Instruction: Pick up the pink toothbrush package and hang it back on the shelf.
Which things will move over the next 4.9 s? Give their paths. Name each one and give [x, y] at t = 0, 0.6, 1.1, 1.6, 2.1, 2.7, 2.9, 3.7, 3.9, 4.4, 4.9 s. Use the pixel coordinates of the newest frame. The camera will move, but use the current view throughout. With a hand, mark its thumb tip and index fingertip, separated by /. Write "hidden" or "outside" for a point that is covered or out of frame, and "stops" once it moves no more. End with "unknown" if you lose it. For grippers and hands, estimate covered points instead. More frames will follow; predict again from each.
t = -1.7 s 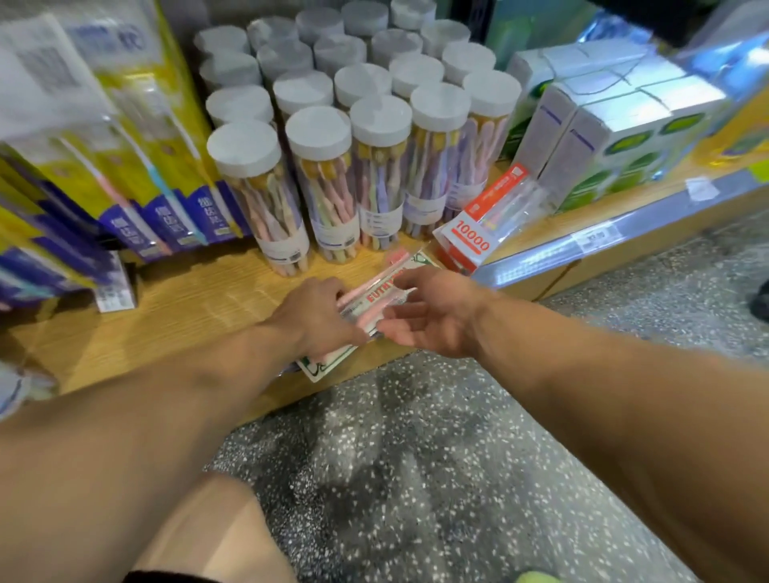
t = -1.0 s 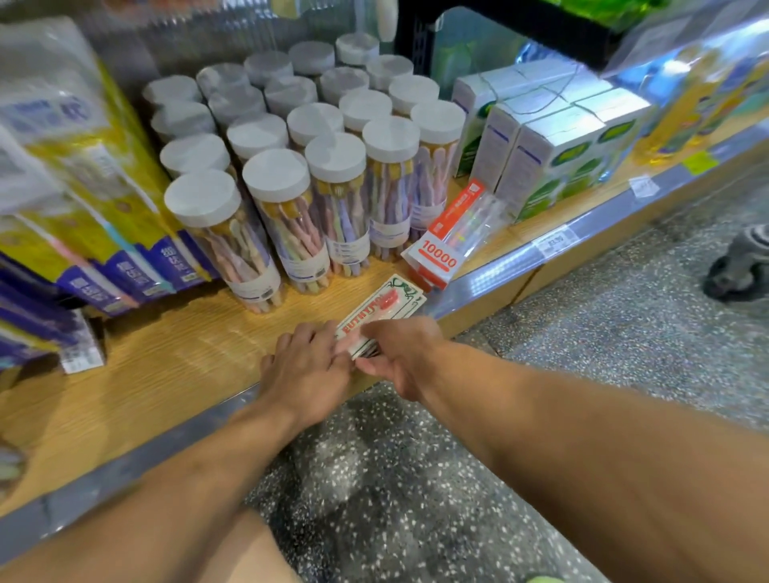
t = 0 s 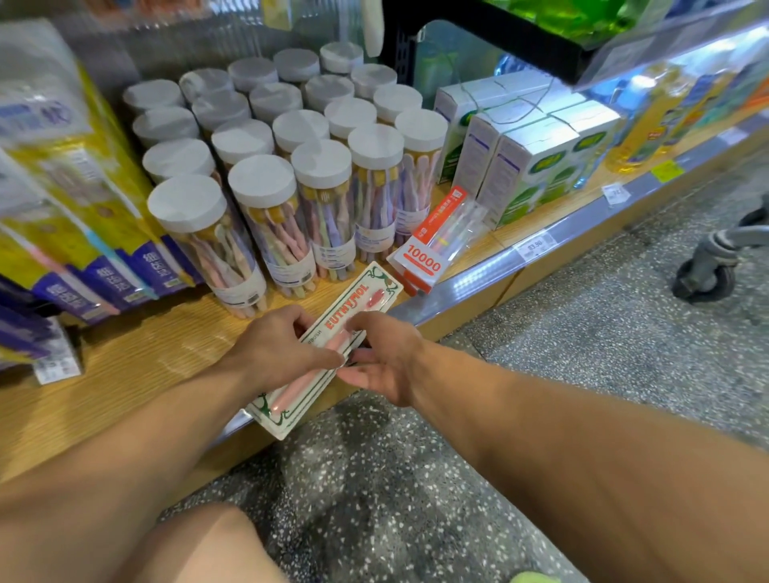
pink Euthymol toothbrush package: [326, 349] [346, 338] [389, 335] [383, 331] [375, 339] [377, 352] [402, 357] [375, 323] [371, 332] [396, 418] [436, 544]
pink Euthymol toothbrush package: hidden [323, 440] [369, 304] [361, 295] [356, 298] [358, 312] [386, 464] [353, 293] [349, 284] hidden hidden
red and white 10000 toothbrush pack: [441, 237] [441, 237] [441, 237] [444, 239] [444, 232] [453, 249] [476, 262] [415, 297] [398, 304] [394, 310] [386, 321]
red and white 10000 toothbrush pack: [415, 281] [415, 281] hidden hidden hidden [432, 287] [458, 300] [393, 301] [379, 307] [362, 301] [307, 302]
left hand: [346, 359]/[319, 337] [377, 351]/[357, 327] [421, 352]/[393, 321] [411, 347]/[386, 320] [406, 355]/[381, 324] [410, 359]/[370, 312] [432, 365]/[377, 296] [392, 303]/[387, 290] [377, 292]/[382, 288] [403, 298]/[383, 284] [383, 306]/[371, 299]
right hand: [343, 332]/[340, 334] [381, 277]/[371, 322] [443, 239]/[451, 251] [428, 257]/[425, 260] [426, 239]/[423, 248] [448, 254]/[438, 258] [477, 274]/[458, 271] [403, 278]/[381, 298] [388, 289]/[367, 308] [376, 295]/[360, 307] [398, 231]/[340, 306]

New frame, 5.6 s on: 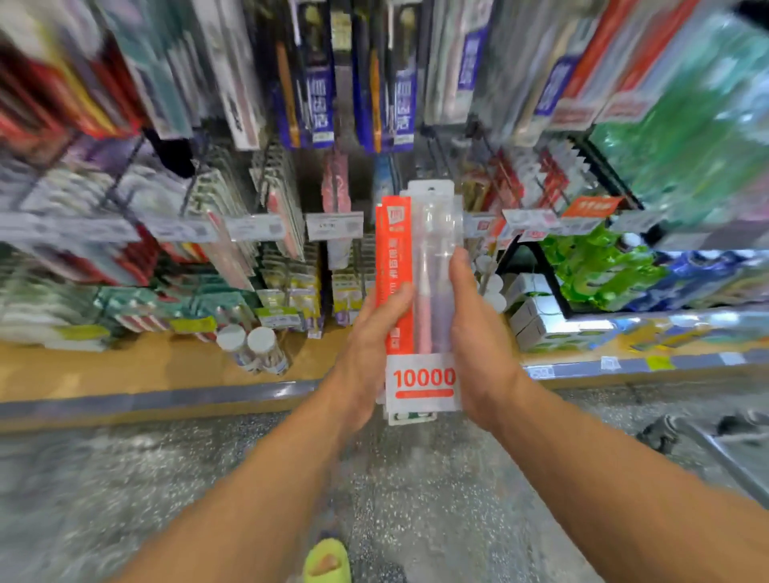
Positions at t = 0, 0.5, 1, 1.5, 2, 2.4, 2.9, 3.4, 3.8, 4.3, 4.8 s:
pink Euthymol toothbrush package: [411, 417] hidden hidden hidden hidden hidden hidden hidden hidden hidden outside
red and white 10000 toothbrush pack: [423, 298] hidden hidden hidden hidden hidden hidden hidden hidden outside outside
red and white 10000 toothbrush pack: [380, 270] hidden hidden hidden hidden hidden hidden hidden hidden outside outside

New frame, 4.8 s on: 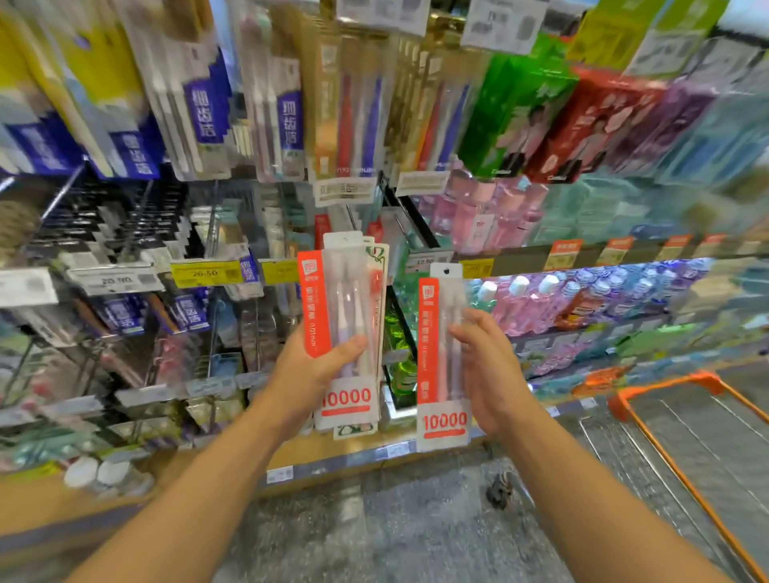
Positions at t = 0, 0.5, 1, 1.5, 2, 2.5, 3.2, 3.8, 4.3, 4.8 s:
pink Euthymol toothbrush package: [375, 325] [387, 323] [409, 308] [411, 305] [405, 301] [401, 293] [402, 292] [405, 282] [411, 288] [411, 288]
red and white 10000 toothbrush pack: [443, 358] [450, 341] [452, 324] [445, 310] [435, 307] [435, 298] [431, 297] [404, 254] [397, 246] [406, 234]
red and white 10000 toothbrush pack: [338, 333] [355, 328] [383, 316] [384, 310] [378, 306] [375, 301] [377, 302] [381, 295] stops
left hand: [372, 339]/[358, 318] [380, 335]/[368, 316] [408, 320]/[390, 303] [410, 313]/[391, 298] [405, 310]/[387, 295] [404, 301]/[384, 289] [402, 305]/[385, 292] [405, 296]/[387, 282] [414, 295]/[393, 287] [401, 299]/[394, 285]
right hand: [447, 327]/[446, 325] [436, 314]/[438, 324] [431, 295]/[428, 289] [420, 283]/[422, 278] [420, 285]/[416, 279] [418, 285]/[415, 269] [418, 281]/[411, 266] [398, 254]/[400, 239] [402, 268]/[402, 263] [418, 308]/[421, 314]

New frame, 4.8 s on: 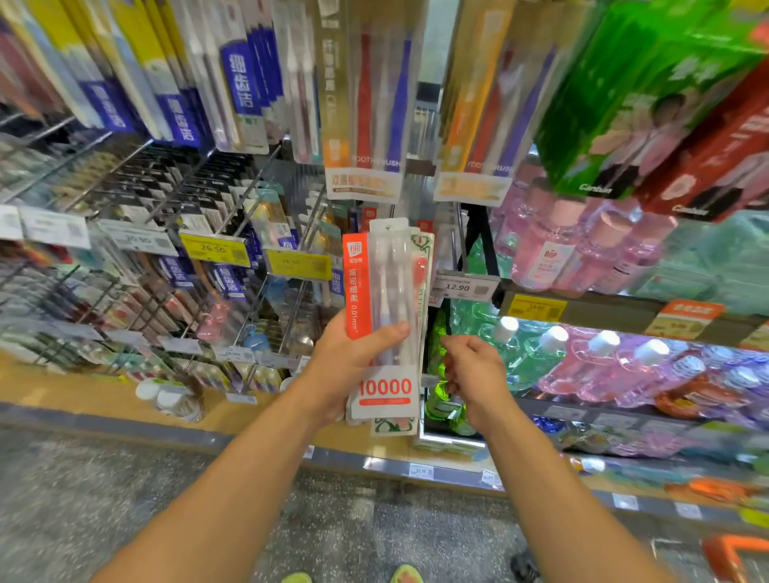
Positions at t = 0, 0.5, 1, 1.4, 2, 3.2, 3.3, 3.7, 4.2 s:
pink Euthymol toothbrush package: [419, 319] [423, 283] [362, 335] [336, 365] [334, 372] [344, 360] [345, 360] [349, 357] [356, 346]
pink Euthymol toothbrush package: hidden hidden [386, 292] [345, 309] [337, 299] [350, 290] [352, 290] [358, 287] [368, 284]
red and white 10000 toothbrush pack: [383, 321] [388, 327] [397, 360] [424, 390] [430, 394] [443, 345] [444, 344] [443, 339] [436, 297]
left hand: [403, 329]/[400, 310] [411, 347]/[404, 314] [377, 341]/[385, 320] [345, 353]/[347, 328] [336, 358]/[336, 332] [346, 348]/[348, 321] [348, 347]/[350, 320] [354, 346]/[355, 318] [362, 333]/[365, 305]
right hand: [444, 339]/[444, 349] [369, 314]/[406, 307] [398, 331]/[387, 311] [419, 353]/[413, 349] [437, 353]/[427, 346] [452, 316]/[459, 291] [452, 316]/[458, 290] [452, 306]/[452, 291] [442, 275]/[459, 257]

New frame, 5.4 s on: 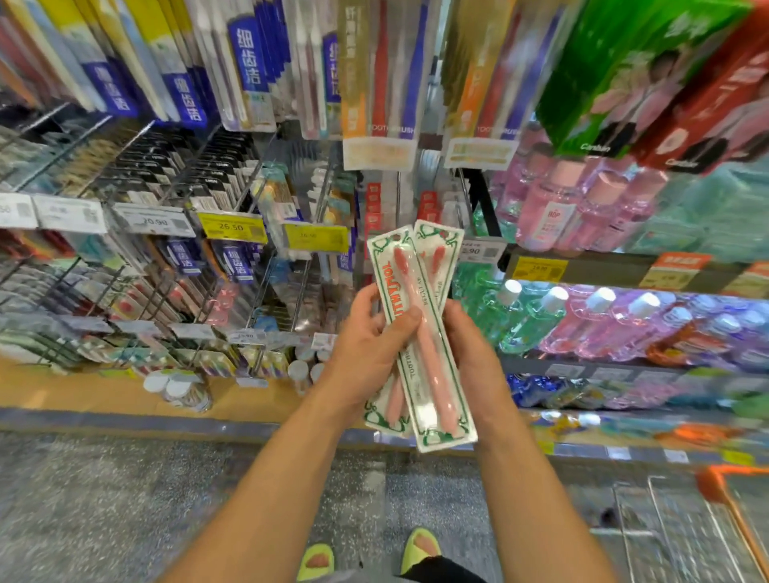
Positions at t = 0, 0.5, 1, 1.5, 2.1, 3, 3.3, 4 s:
pink Euthymol toothbrush package: [419, 340] [378, 336] [294, 381] outside outside outside outside outside
pink Euthymol toothbrush package: [430, 288] [415, 305] [336, 328] [238, 511] outside outside outside outside
left hand: [417, 314]/[403, 283] [374, 315]/[393, 293] [285, 357]/[312, 322] outside/[193, 531] outside outside outside outside
right hand: [438, 296]/[411, 296] [406, 315]/[386, 306] [323, 356]/[302, 332] [221, 557]/[182, 540] outside outside unknown

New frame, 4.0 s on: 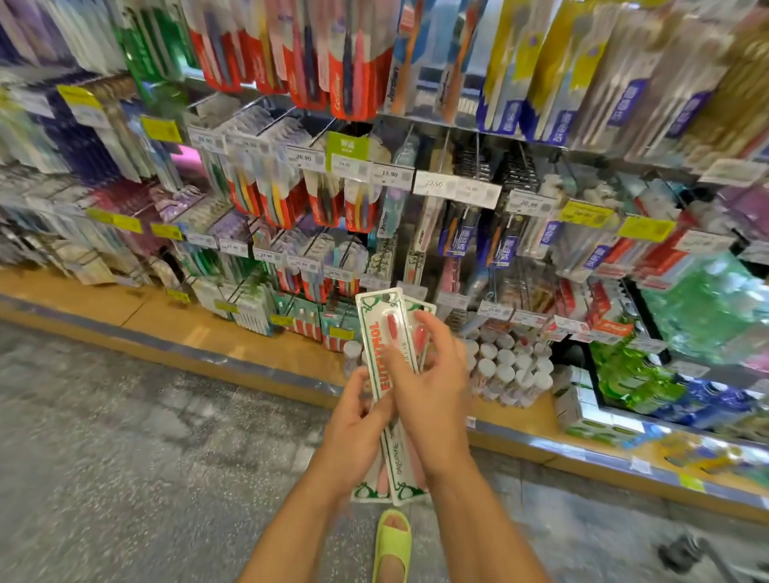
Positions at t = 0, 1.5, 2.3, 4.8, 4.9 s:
pink Euthymol toothbrush package: [394, 391] [402, 325] [402, 322] hidden [411, 282]
pink Euthymol toothbrush package: [417, 349] [385, 316] [374, 324] [379, 324] [380, 324]
left hand: [393, 394]/[394, 372] [390, 315]/[397, 306] [382, 320]/[382, 321] [385, 316]/[386, 319] [386, 317]/[388, 318]
right hand: [388, 337]/[410, 307] [405, 298]/[400, 305] [403, 310]/[407, 312] unknown

